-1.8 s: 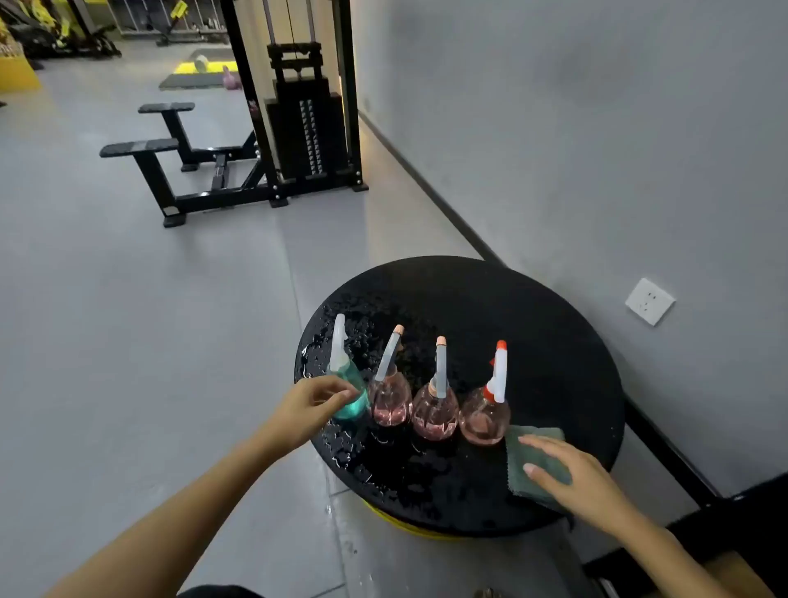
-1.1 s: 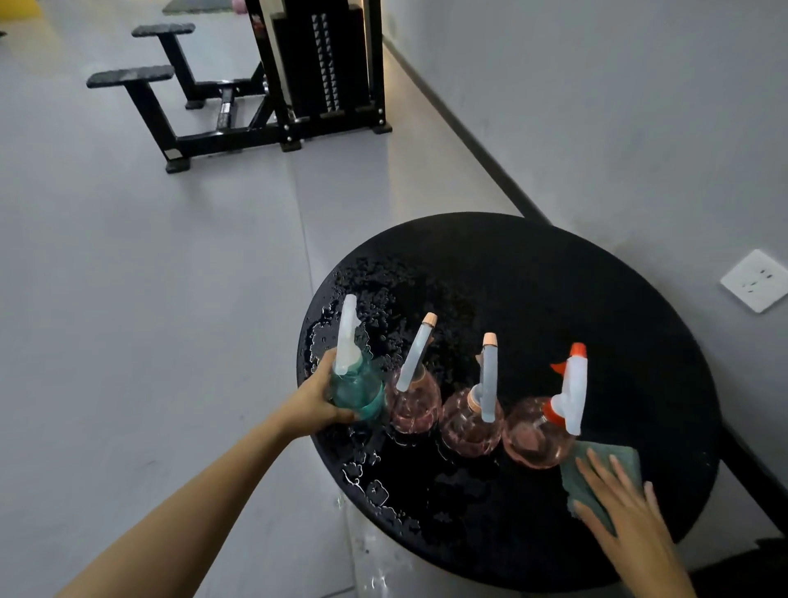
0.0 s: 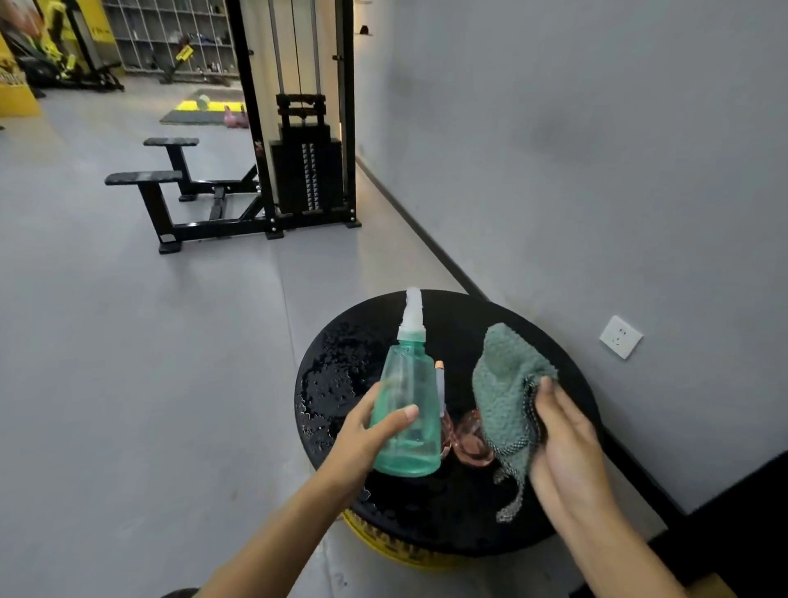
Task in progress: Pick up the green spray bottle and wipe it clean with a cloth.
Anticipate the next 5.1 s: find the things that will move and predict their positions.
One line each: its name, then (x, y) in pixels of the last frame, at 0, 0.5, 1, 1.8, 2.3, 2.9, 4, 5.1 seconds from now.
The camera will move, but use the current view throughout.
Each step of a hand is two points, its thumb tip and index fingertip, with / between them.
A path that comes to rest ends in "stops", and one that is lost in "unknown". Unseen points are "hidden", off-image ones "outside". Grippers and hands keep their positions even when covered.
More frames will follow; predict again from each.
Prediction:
green spray bottle: (409, 397) (443, 424) (468, 437) (464, 440) (472, 453) (474, 465) (477, 481) (478, 487)
green cleaning cloth: (508, 397) (469, 381) (499, 397) (492, 462) (487, 459) (490, 490) (491, 457) (498, 431)
left hand: (418, 417)/(416, 386) (425, 388)/(464, 386) (429, 401)/(482, 405) (435, 413)/(491, 410) (441, 422)/(502, 422) (436, 435)/(490, 428) (467, 457)/(503, 447) (454, 463)/(512, 480)
right hand: (540, 379)/(517, 365) (459, 385)/(447, 320) (486, 398)/(495, 317) (466, 487)/(468, 395) (469, 473)/(481, 382) (457, 544)/(449, 427) (482, 467)/(485, 380) (480, 438)/(480, 358)

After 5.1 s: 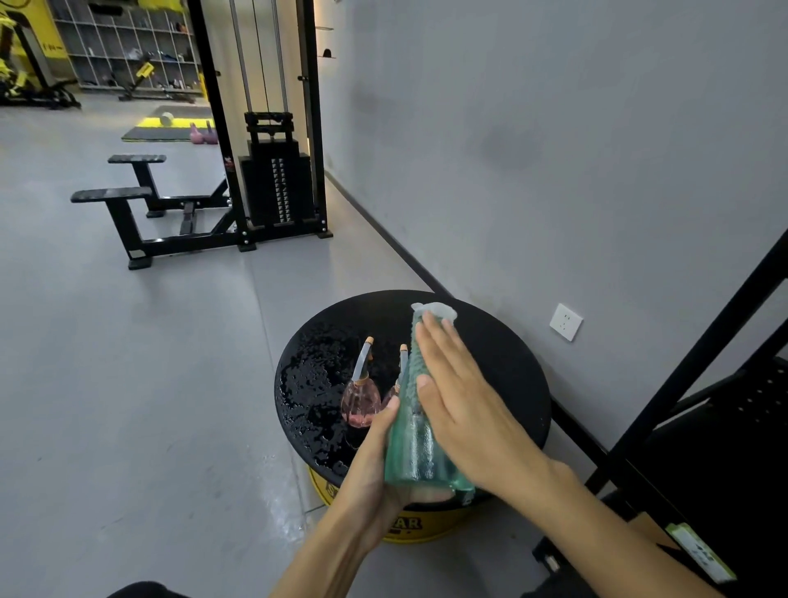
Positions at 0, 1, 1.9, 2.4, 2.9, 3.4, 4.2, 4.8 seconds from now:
green spray bottle: (422, 413) (407, 398) (408, 396) (413, 404) (421, 406) (425, 408) (419, 403) (414, 408)
green cleaning cloth: (431, 364) (416, 394) (418, 393) (423, 371) (430, 368) (434, 370) (429, 394) (423, 410)
left hand: (404, 397)/(448, 407) (386, 384)/(430, 385) (389, 381)/(427, 381) (394, 389)/(430, 397) (403, 390)/(441, 400) (405, 393)/(444, 400) (399, 392)/(440, 392) (394, 396)/(434, 393)
right hand: (419, 371)/(418, 314) (398, 411)/(391, 348) (399, 415)/(396, 354) (411, 376)/(414, 326) (420, 366)/(421, 320) (422, 370)/(421, 324) (415, 415)/(407, 356) (400, 442)/(392, 379)

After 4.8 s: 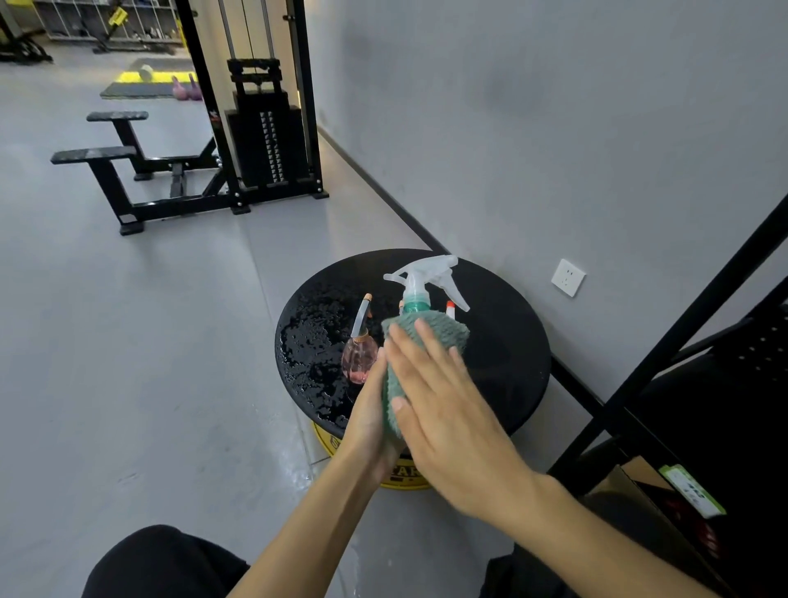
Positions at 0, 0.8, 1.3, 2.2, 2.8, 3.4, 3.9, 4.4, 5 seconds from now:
green spray bottle: (412, 358) (411, 362) (418, 365) (422, 370) (428, 368) (424, 369) (427, 370) (428, 372) (427, 377)
green cleaning cloth: (421, 358) (417, 316) (417, 267) (452, 271) (443, 272) (420, 271) (434, 269) (443, 274) (413, 286)
left hand: (391, 346)/(433, 343) (389, 351)/(426, 353) (404, 348)/(437, 357) (432, 393)/(445, 370) (440, 389)/(453, 371) (427, 386)/(446, 372) (439, 391)/(451, 373) (437, 390)/(450, 375) (432, 393)/(448, 375)
right hand: (398, 389)/(389, 327) (406, 353)/(388, 326) (394, 297)/(385, 268) (428, 279)/(425, 240) (409, 287)/(404, 251) (390, 306)/(376, 270) (407, 297)/(395, 260) (420, 307)/(409, 262) (406, 324)/(400, 277)

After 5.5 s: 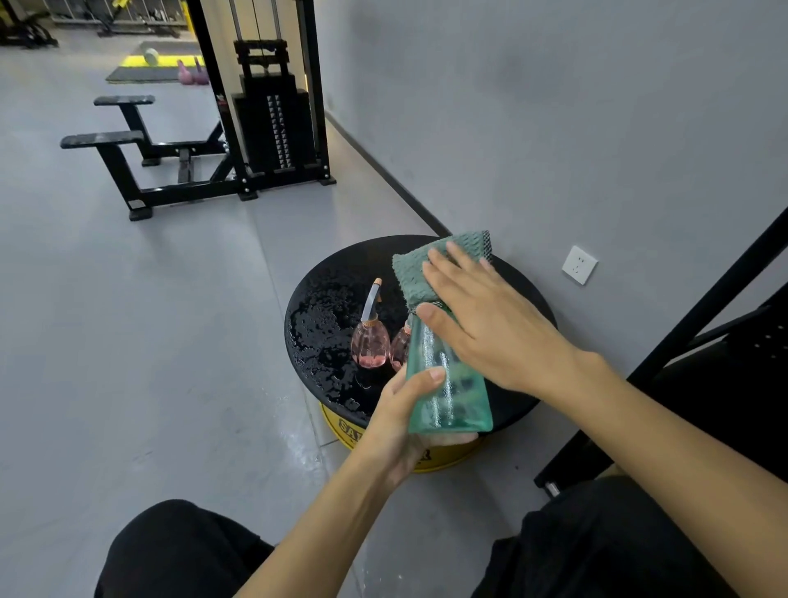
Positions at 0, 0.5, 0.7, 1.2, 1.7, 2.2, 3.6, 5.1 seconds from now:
green spray bottle: (442, 359) (441, 365) (438, 359) (430, 354) (430, 359) (425, 359) (429, 363) (435, 367)
green cleaning cloth: (440, 265) (438, 271) (442, 267) (433, 265) (432, 268) (423, 273) stops
right hand: (421, 306)/(424, 254) (421, 303)/(421, 252) (426, 296)/(434, 240) (425, 301)/(440, 242) (414, 300)/(423, 246) (407, 293)/(405, 252) (431, 281)/(435, 241) (419, 291)/(404, 260)

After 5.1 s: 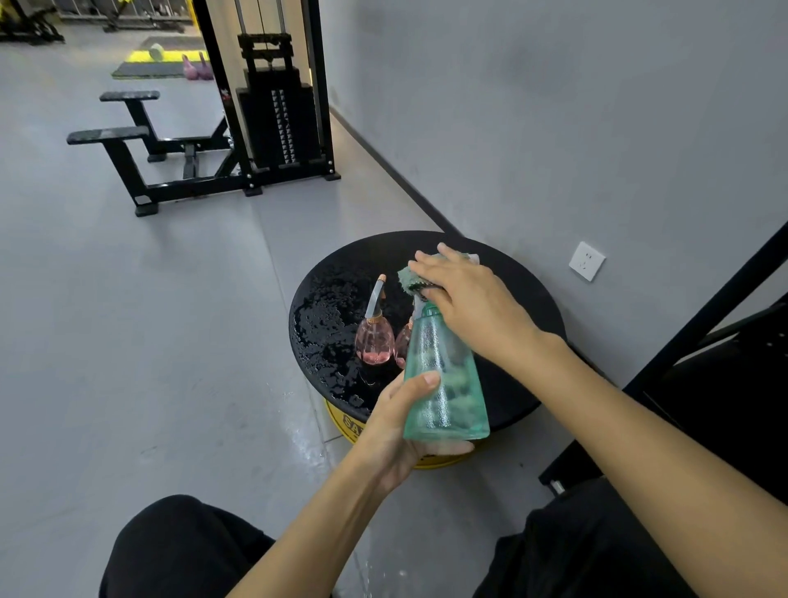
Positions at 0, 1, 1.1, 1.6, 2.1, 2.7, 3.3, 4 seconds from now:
green spray bottle: (440, 365) (408, 344) (412, 347) (413, 349) (418, 336) (430, 339) (445, 342) (433, 337)
green cleaning cloth: (431, 273) (414, 332) (418, 326) (417, 346) (425, 335) (437, 320) (441, 304) (427, 307)
left hand: (453, 383)/(465, 368) (378, 324)/(433, 332) (382, 329)/(440, 334) (367, 333)/(435, 336) (409, 357)/(439, 352) (428, 388)/(451, 364) (453, 402)/(463, 370) (456, 393)/(458, 367)
right hand: (424, 287)/(408, 255) (397, 371)/(390, 313) (402, 356)/(397, 297) (402, 385)/(394, 323) (415, 365)/(414, 303) (431, 334)/(432, 281) (445, 319)/(436, 271) (425, 321)/(417, 271)

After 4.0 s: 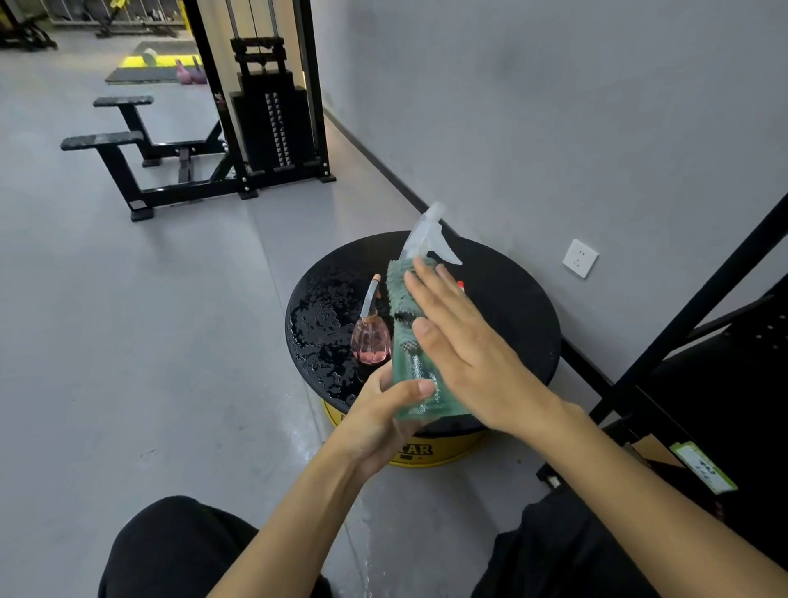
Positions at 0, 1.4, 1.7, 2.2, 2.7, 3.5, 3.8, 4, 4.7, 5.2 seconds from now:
green cleaning cloth: (417, 303) (423, 308) (417, 329) (418, 328) (415, 329) (417, 334) (426, 302) (418, 336) (420, 331) (422, 350)
left hand: (446, 387)/(450, 363) (453, 400)/(460, 361) (429, 394)/(441, 369) (428, 398)/(445, 373) (432, 393)/(446, 361) (427, 399)/(433, 344) (432, 397)/(447, 356) (433, 387)/(440, 356) (427, 394)/(438, 351) (414, 372)/(431, 343)
right hand: (415, 316)/(407, 269) (426, 314)/(415, 272) (415, 351)/(405, 297) (415, 346)/(405, 297) (410, 354)/(402, 300) (416, 355)/(403, 303) (425, 312)/(419, 266) (409, 366)/(400, 310) (419, 351)/(409, 297) (412, 388)/(407, 325)

